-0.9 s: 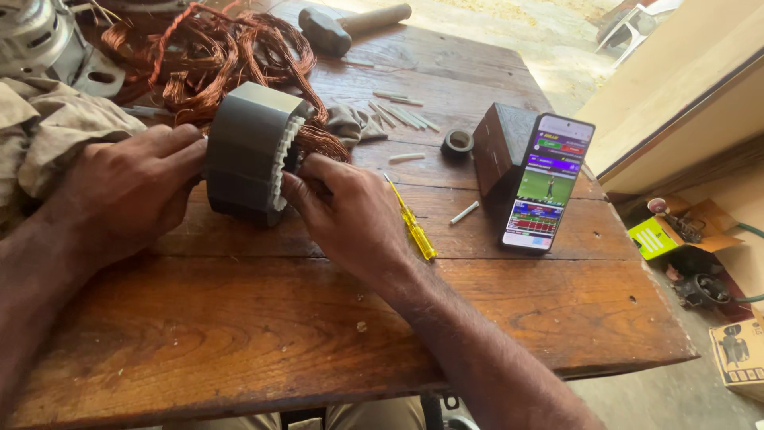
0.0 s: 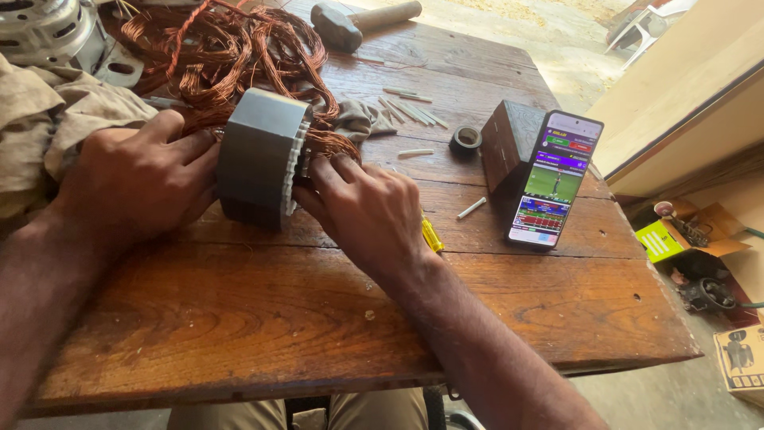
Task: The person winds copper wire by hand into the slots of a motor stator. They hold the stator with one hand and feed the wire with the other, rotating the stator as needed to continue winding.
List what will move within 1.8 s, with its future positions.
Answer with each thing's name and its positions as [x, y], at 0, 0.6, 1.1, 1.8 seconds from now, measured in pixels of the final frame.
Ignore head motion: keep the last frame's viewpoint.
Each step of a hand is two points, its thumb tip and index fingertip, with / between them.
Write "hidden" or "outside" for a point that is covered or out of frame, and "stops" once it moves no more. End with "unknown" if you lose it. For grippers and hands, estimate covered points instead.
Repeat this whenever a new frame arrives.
left hand: [225, 171]/[215, 139] [222, 175]/[216, 147] [216, 174]/[208, 158] [212, 193]/[224, 177]
right hand: [296, 189]/[316, 168] [292, 186]/[320, 168] [290, 184]/[313, 172] [307, 194]/[296, 173]

